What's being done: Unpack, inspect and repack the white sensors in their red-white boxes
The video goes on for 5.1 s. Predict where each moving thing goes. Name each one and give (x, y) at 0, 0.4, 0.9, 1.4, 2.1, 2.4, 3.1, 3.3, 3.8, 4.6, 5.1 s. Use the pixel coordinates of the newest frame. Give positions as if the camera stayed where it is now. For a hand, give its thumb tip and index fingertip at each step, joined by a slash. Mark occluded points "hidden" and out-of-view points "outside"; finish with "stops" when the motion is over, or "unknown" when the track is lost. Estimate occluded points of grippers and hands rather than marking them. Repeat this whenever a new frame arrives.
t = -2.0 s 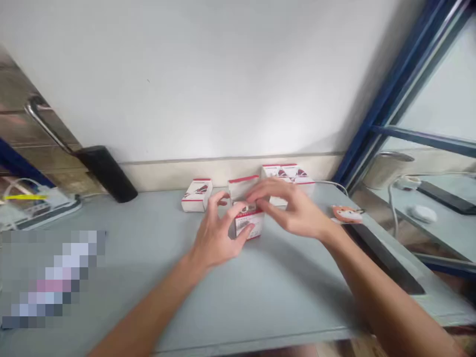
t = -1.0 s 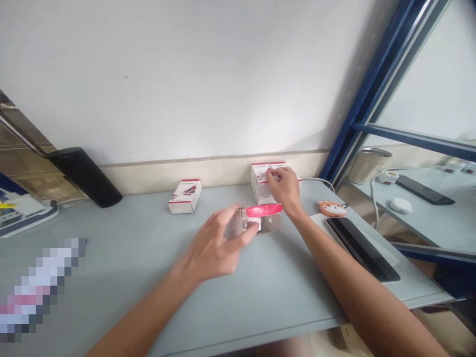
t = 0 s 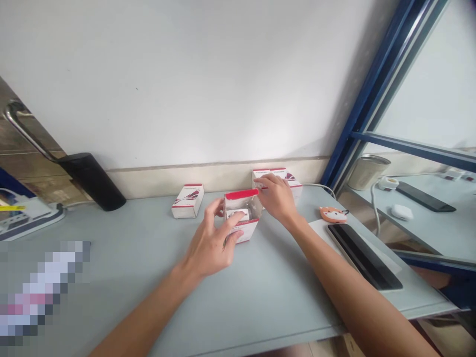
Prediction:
red-white sensor box: (242, 218) (234, 211) (230, 211) (224, 214) (222, 217) (224, 219) (222, 218) (217, 212) (207, 221) (196, 197) (194, 199)
red-white sensor box: (188, 200) (188, 200) (188, 200) (188, 200) (188, 200) (188, 200) (188, 200) (188, 200) (186, 199) (174, 200) (171, 201)
left hand: (232, 230)/(242, 215) (229, 225)/(237, 210) (229, 224)/(234, 207) (225, 221)/(227, 203) (224, 217)/(223, 204) (223, 214)/(219, 201) (218, 212)/(217, 205) (204, 201)/(201, 201) (189, 211)/(193, 199) (185, 215)/(187, 199) (180, 212)/(188, 200)
right hand: (260, 187)/(253, 183) (246, 198)/(246, 199) (242, 197)/(243, 201) (237, 210)/(232, 205) (234, 210)/(232, 207) (233, 208)/(237, 196) (229, 220)/(224, 208) (223, 237)/(226, 196) (214, 248)/(208, 230) (194, 212)/(188, 204) (256, 197)/(255, 177)

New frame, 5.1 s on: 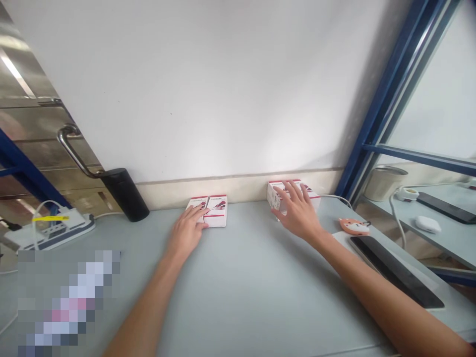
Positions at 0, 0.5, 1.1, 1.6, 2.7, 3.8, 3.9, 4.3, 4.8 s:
red-white sensor box: (279, 192) (278, 191) (251, 219) (271, 236) (252, 226) (249, 222) (249, 222) (247, 222) (243, 219)
left hand: (203, 221)/(210, 210) (208, 221)/(215, 211) (257, 232)/(237, 203) (257, 247)/(274, 239) (248, 233)/(249, 231) (247, 231)/(240, 228) (247, 232)/(240, 228) (243, 230)/(243, 227) (239, 228)/(237, 223)
right hand: (276, 206)/(274, 187) (277, 204)/(277, 188) (257, 224)/(259, 204) (263, 208)/(259, 215) (258, 225)/(258, 222) (283, 202)/(281, 203) (283, 205)/(281, 206) (266, 221)/(256, 217) (271, 212)/(260, 211)

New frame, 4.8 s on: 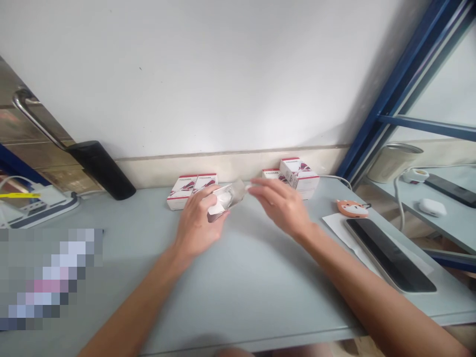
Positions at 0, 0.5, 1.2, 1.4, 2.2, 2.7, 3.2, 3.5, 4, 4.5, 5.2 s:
red-white sensor box: (223, 200) (222, 200) (220, 202) (222, 201) (228, 206) (238, 200) (237, 204) (241, 205) (236, 205) (241, 209) (254, 210)
white motion sensor: hidden hidden hidden hidden hidden (245, 192) (253, 195) (279, 173) (288, 166) (271, 182) (237, 205)
clear plastic bag: hidden hidden hidden hidden hidden hidden (255, 194) (282, 171) (291, 163) (273, 179) (267, 137)
left hand: (225, 210)/(219, 205) (224, 210)/(217, 203) (221, 209)/(214, 201) (222, 209)/(217, 201) (220, 213)/(228, 209) (231, 215)/(225, 190) (241, 220)/(232, 194) (234, 214)/(226, 196) (224, 202)/(225, 206) (222, 207)/(229, 201) (228, 204)/(238, 203)
right hand: (260, 193)/(248, 192) (283, 187)/(279, 185) (254, 186)/(250, 186) (271, 170)/(266, 171) (234, 194)/(234, 196) (256, 180)/(254, 183) (264, 181)/(258, 186) (307, 147)/(297, 158) (316, 141)/(308, 153) (292, 156)/(289, 165) (297, 117)/(291, 119)

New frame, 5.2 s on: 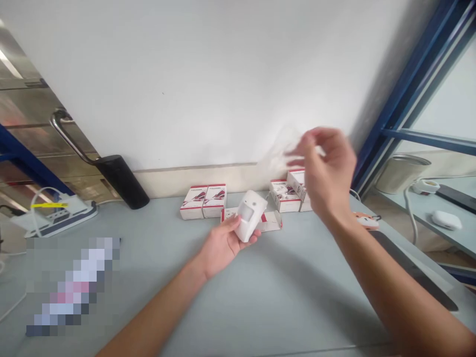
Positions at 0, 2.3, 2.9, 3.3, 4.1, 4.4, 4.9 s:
white motion sensor: (249, 215) (250, 225) (250, 228) (252, 230) (248, 229) (241, 225) (242, 216)
clear plastic bag: (280, 154) (245, 198) stops
left hand: (241, 215)/(250, 213) (244, 219)/(255, 216) (245, 219)/(256, 215) (246, 221)/(261, 216) (242, 218)/(258, 218) (237, 212)/(255, 217) (238, 212)/(240, 207)

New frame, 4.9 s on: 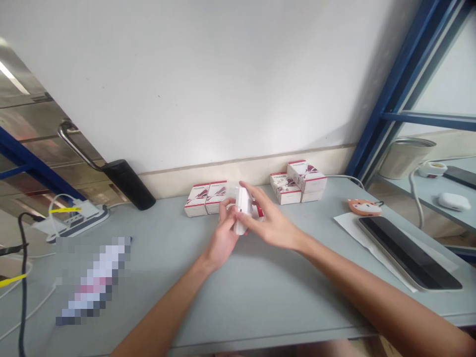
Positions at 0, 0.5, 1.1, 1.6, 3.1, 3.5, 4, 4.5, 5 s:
white motion sensor: (241, 209) (243, 212) (201, 197) (213, 201) (221, 202) (213, 199) (268, 208) (277, 224) (269, 227)
clear plastic bag: (234, 189) (234, 189) (236, 192) (230, 193) (228, 181) (219, 186) (268, 198) (277, 219) (269, 223)
left hand: (237, 206)/(239, 201) (240, 209)/(239, 203) (199, 193)/(199, 191) (211, 197)/(215, 196) (225, 204)/(220, 188) (206, 192)/(212, 187) (264, 226)/(263, 214) (277, 244)/(275, 221) (272, 233)/(268, 216)
right hand: (247, 199)/(243, 180) (242, 211)/(238, 188) (233, 192)/(235, 189) (233, 183)/(232, 185) (239, 187)/(238, 188) (225, 202)/(223, 202) (269, 222)/(269, 209) (282, 252)/(281, 227) (283, 247)/(280, 230)

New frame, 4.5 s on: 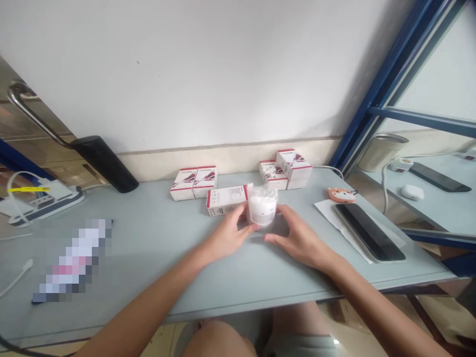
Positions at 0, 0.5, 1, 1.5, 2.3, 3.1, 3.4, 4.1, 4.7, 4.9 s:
red-white sensor box: (230, 199) (230, 199) (230, 199) (230, 199) (230, 199) (230, 199) (230, 199) (244, 197) (234, 194) (232, 191)
white motion sensor: (262, 208) (254, 211) (234, 195) (239, 199) (246, 205) (239, 208) (238, 218) (270, 176) (260, 179) (255, 176)
clear plastic bag: (263, 203) (255, 207) (234, 195) (240, 199) (246, 205) (239, 207) (238, 216) (270, 176) (260, 178) (256, 174)
left hand: (261, 226)/(260, 205) (256, 216)/(253, 201) (227, 190)/(232, 186) (239, 200)/(235, 184) (243, 203)/(241, 192) (226, 185)/(229, 207) (231, 192)/(240, 206) (231, 211)/(235, 189) (234, 208)/(232, 183) (232, 206)/(227, 181)
right hand: (264, 234)/(266, 211) (266, 228)/(264, 214) (254, 205)/(254, 197) (262, 199)/(263, 190) (272, 199)/(270, 205) (260, 218)/(266, 220) (247, 242)/(260, 204) (262, 191)/(276, 161) (254, 192)/(265, 165) (257, 188)/(262, 164)

